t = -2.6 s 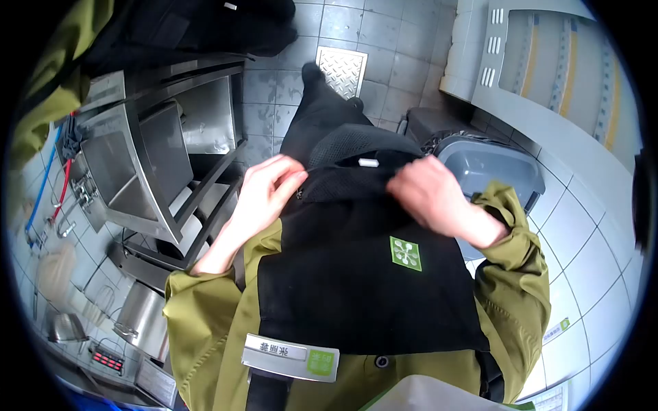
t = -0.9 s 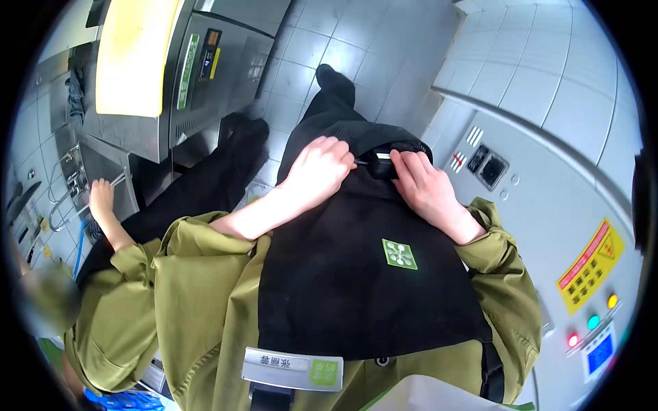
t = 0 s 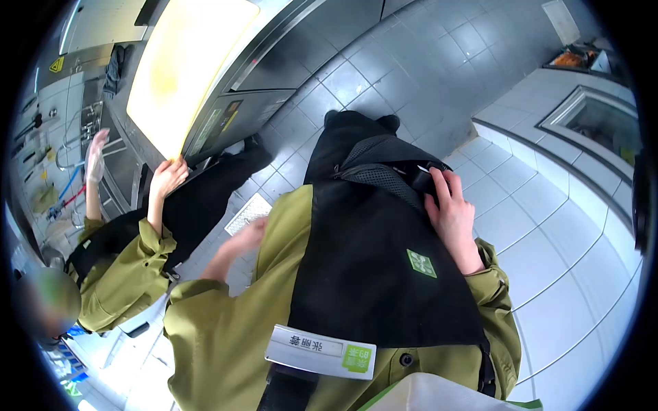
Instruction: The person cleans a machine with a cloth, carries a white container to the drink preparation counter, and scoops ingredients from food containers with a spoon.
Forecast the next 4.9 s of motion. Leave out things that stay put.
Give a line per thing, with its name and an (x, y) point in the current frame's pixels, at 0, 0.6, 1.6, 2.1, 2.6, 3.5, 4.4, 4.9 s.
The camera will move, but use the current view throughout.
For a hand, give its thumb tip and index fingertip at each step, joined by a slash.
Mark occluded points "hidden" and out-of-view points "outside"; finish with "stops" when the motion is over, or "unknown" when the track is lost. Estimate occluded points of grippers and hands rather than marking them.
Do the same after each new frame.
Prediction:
left hand: (276, 216)/(281, 218) (286, 109)/(287, 102) (425, 101)/(430, 99) (435, 156)/(422, 139) (445, 119)/(438, 111) (313, 107)/(314, 85) (238, 208)/(240, 205) (194, 8)/(202, 12)
right hand: (430, 197)/(434, 170) (415, 159)/(415, 127) (437, 151)/(438, 132) (445, 153)/(444, 156) (440, 138)/(449, 143) (432, 150)/(441, 153) (250, 128)/(256, 120) (288, 89)/(272, 92)

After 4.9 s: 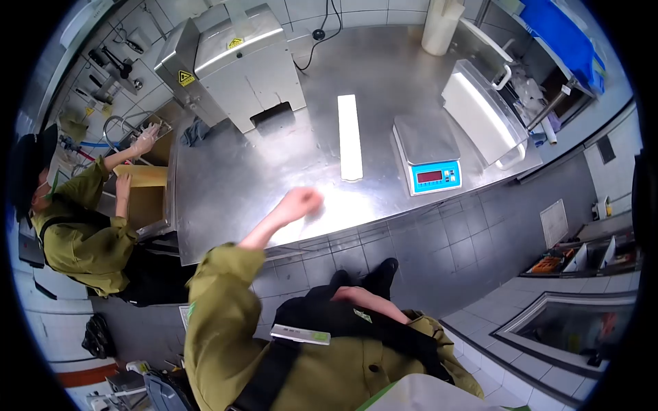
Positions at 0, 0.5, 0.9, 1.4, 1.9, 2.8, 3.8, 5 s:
long white lid: (350, 137) (345, 134) (268, 181) (183, 243) (146, 190) (166, 147) (149, 171) (166, 163)
dark gray cloth: (195, 132) (195, 132) (195, 132) (195, 132) (212, 158) (245, 92) (284, 114) (243, 159)
left hand: (318, 201)/(319, 207) (355, 158)/(335, 154) (300, 218)/(278, 207) (192, 269)/(182, 265) (159, 218)/(154, 210) (181, 174)/(178, 169) (169, 194)/(165, 191) (173, 202)/(169, 190)
right hand: (343, 304)/(331, 300) (419, 245)/(413, 243) (335, 193)/(329, 186) (196, 128)/(202, 117) (217, 145)/(220, 147) (222, 96)/(233, 84) (292, 97)/(304, 103) (227, 154)/(238, 142)

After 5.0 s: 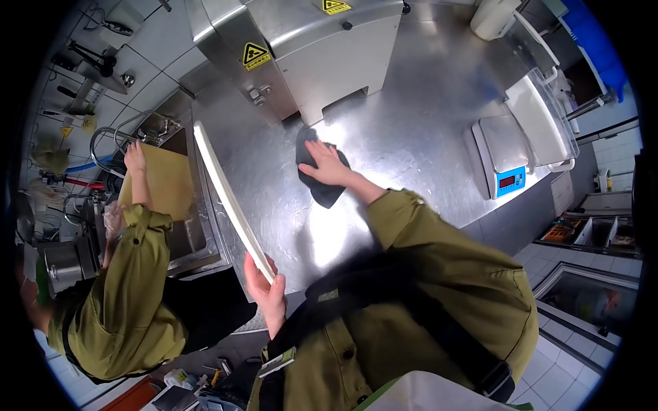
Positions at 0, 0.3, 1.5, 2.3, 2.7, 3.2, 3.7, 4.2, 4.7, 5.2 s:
long white lid: (230, 203) (218, 248) (564, 225) (558, 109) (552, 107) (561, 115) (554, 119) (567, 124) (595, 143) (549, 298)
dark gray cloth: (321, 170) (280, 166) (239, 170) stops
clear container with white contents and handle: (540, 121) (540, 121) (540, 121) (540, 121) (540, 121) (537, 121) (536, 125) (550, 133) (577, 153) (527, 288)
left hand: (283, 273)/(252, 246) (264, 297)/(237, 279) (548, 236)/(548, 220) (547, 79)/(534, 70) (536, 74)/(523, 66) (548, 79)/(539, 76) (532, 63)/(529, 69) (545, 75)/(543, 80) (593, 138)/(583, 127) (512, 377)/(512, 364)
right hand: (302, 166)/(307, 145) (272, 194)/(277, 169) (561, 236)/(568, 225) (562, 123)/(562, 105) (561, 122)/(563, 105) (573, 144)/(576, 124) (567, 167)/(565, 166) (582, 154)/(579, 153) (601, 154)/(596, 157) (568, 231)/(564, 234)

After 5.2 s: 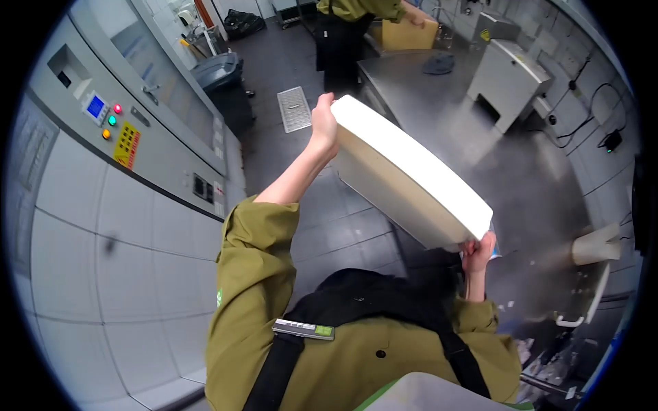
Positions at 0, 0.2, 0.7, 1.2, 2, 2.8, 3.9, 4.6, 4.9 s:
long white lid: (416, 159) (330, 139) (248, 82) (234, 41) (256, 4) outside (216, 5) (183, 24) (169, 33)
clear container with white contents and handle: (401, 193) (326, 165) (244, 115) (236, 62) (258, 15) (253, 2) (220, 9) (188, 27) (174, 37)
left hand: (330, 95)/(345, 103) (256, 104)/(272, 104) (194, 93)/(204, 90) (201, 49)/(208, 47) (235, 8)/(239, 7) (234, 1)/(237, 1) (205, 10)/(206, 10) (175, 29)/(175, 29) (163, 39)/(163, 40)
right hand: (482, 232)/(471, 245) (404, 176)/(399, 192) (291, 71)/(295, 81) (264, 33)/(267, 38) outside/(276, 2) outside outside (191, 18)/(192, 19) (174, 28)/(176, 28)

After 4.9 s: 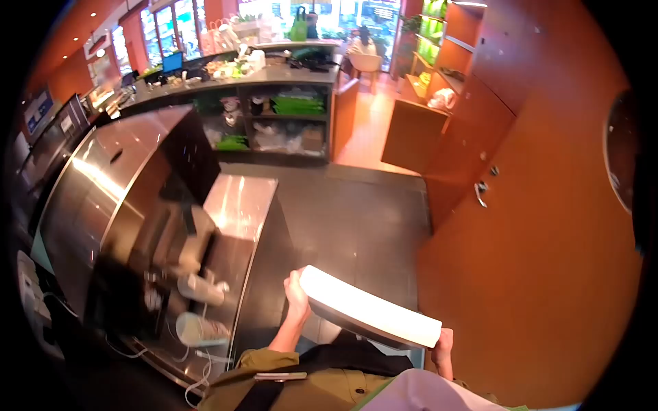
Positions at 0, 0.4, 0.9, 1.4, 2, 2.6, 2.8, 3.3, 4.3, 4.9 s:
long white lid: (370, 307) (353, 175) (313, 108) (255, 91) (190, 90) (141, 105) (130, 108) (109, 119) (75, 136) (65, 152)
clear container with white contents and handle: (365, 323) (353, 185) (314, 111) (258, 93) (191, 91) (141, 106) (130, 109) (109, 120) (75, 137) (67, 150)
left hand: (295, 271)/(311, 266) (293, 163)/(302, 161) (271, 109)/(276, 109) (222, 102)/(226, 101) (168, 100)/(168, 100) (122, 116)/(123, 116) (112, 117)/(115, 117) (94, 129)/(95, 130) (64, 147)/(66, 146) (58, 162)/(58, 163)
right hand: (438, 330)/(428, 340) (409, 185)/(405, 198) (350, 103)/(352, 111) (282, 81)/(283, 86) (210, 81)/(211, 84) (157, 95)/(157, 98) (145, 100)/(144, 102) (120, 109)/(120, 112) (84, 126)/(85, 127) (71, 143)/(72, 143)

